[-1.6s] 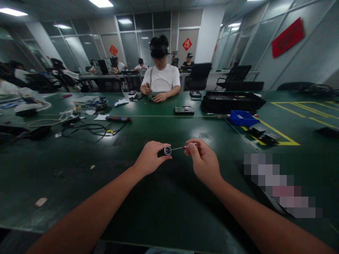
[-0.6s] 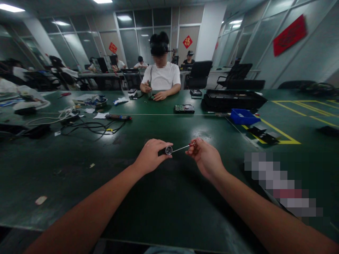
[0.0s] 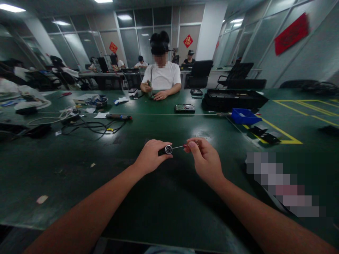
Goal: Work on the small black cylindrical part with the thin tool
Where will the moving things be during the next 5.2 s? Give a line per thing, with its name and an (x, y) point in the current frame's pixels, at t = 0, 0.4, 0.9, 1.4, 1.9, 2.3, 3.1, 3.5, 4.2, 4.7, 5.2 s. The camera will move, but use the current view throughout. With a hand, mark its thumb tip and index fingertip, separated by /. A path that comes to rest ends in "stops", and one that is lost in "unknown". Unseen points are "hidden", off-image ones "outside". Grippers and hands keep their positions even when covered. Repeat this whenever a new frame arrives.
thin screwdriver: (185, 146) (184, 149) (189, 145) (187, 146) (185, 149) (183, 154) (185, 151) (186, 149) (186, 150) (185, 149) (189, 147)
right hand: (190, 142)/(187, 142) (187, 149)/(183, 149) (199, 135)/(194, 140) (193, 142)/(189, 143) (188, 149)/(185, 146) (182, 156)/(178, 152) (186, 151)/(182, 149) (188, 148)/(184, 146) (190, 146)/(185, 148) (190, 145)/(184, 146) (200, 136)/(194, 141)

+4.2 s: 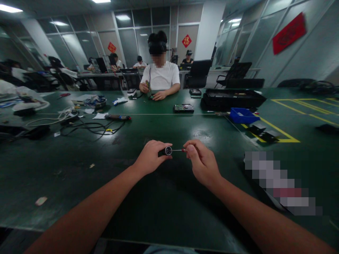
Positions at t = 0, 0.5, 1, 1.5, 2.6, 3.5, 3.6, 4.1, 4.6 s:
right hand: (189, 146)/(184, 148) (188, 145)/(183, 146) (198, 135)/(193, 141) (188, 143)/(185, 143) (186, 147)/(184, 146) (184, 149)/(182, 146) (185, 148)/(182, 145) (190, 145)/(187, 144) (188, 145)/(185, 145)

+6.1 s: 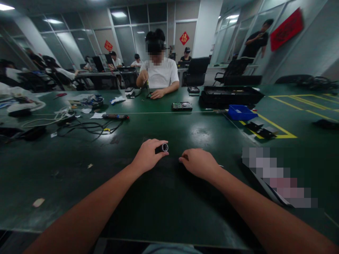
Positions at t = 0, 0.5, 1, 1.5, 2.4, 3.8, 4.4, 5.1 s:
black cylinder with silver rim: (163, 147) (166, 151) (168, 155) (165, 150) stops
thin screwdriver: (220, 166) (184, 154) (184, 150) (187, 147) (189, 143) (181, 147) (183, 143) (182, 149)
small black round insert: (177, 160) (173, 155) (171, 154) (168, 149) stops
left hand: (167, 152)/(168, 142) (171, 155)/(173, 145) (174, 161)/(177, 150) (171, 153)/(173, 144) (168, 151)/(169, 142) stops
right hand: (182, 158)/(183, 162) (175, 154)/(171, 153) (174, 153)/(176, 148) (180, 150)/(178, 144) (185, 143)/(179, 141) (182, 146)/(178, 143) (189, 138)/(186, 139) (179, 145)/(187, 154)

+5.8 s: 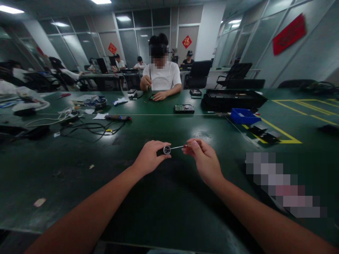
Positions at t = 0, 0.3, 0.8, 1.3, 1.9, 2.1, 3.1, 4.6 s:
small black round insert: (167, 150) (168, 151) (169, 152) (169, 154) (170, 156) (171, 157) hidden (170, 151)
left hand: (170, 155)/(171, 145) (170, 156)/(172, 147) (171, 158)/(173, 148) (170, 158)/(173, 148) (171, 162)/(174, 151) (171, 162)/(175, 152) (168, 152)/(169, 142) (172, 157)/(175, 147)
right hand: (192, 140)/(187, 142) (198, 136)/(193, 140) (189, 144)/(187, 145) (187, 147)/(186, 149) (183, 149)/(182, 150) (184, 151)/(183, 151) (173, 168)/(172, 168) (187, 150)/(182, 140)

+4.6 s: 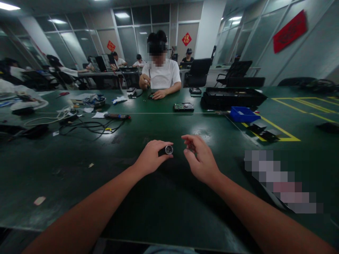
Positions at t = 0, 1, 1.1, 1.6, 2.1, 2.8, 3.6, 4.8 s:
thin screwdriver: (190, 147) (181, 148) (181, 149) (181, 148) (183, 147) (185, 145) (182, 146) (181, 149)
right hand: (186, 148)/(181, 139) (184, 149)/(180, 144) (183, 149)/(179, 144) (183, 150)/(180, 146) (186, 148)/(181, 143) (189, 143)/(186, 141) (187, 146)/(182, 142) (183, 151)/(180, 150)

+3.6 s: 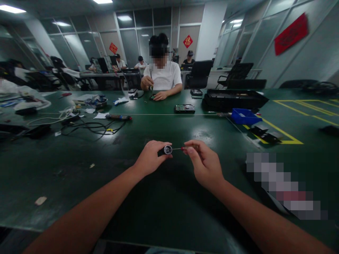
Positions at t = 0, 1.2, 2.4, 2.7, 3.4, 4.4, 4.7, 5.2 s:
right hand: (188, 148)/(184, 143) (185, 153)/(181, 152) (191, 144)/(187, 143) (181, 151)/(186, 155) (196, 138)/(191, 141) (185, 151)/(182, 151) (188, 148)/(183, 147) (198, 137)/(192, 141)

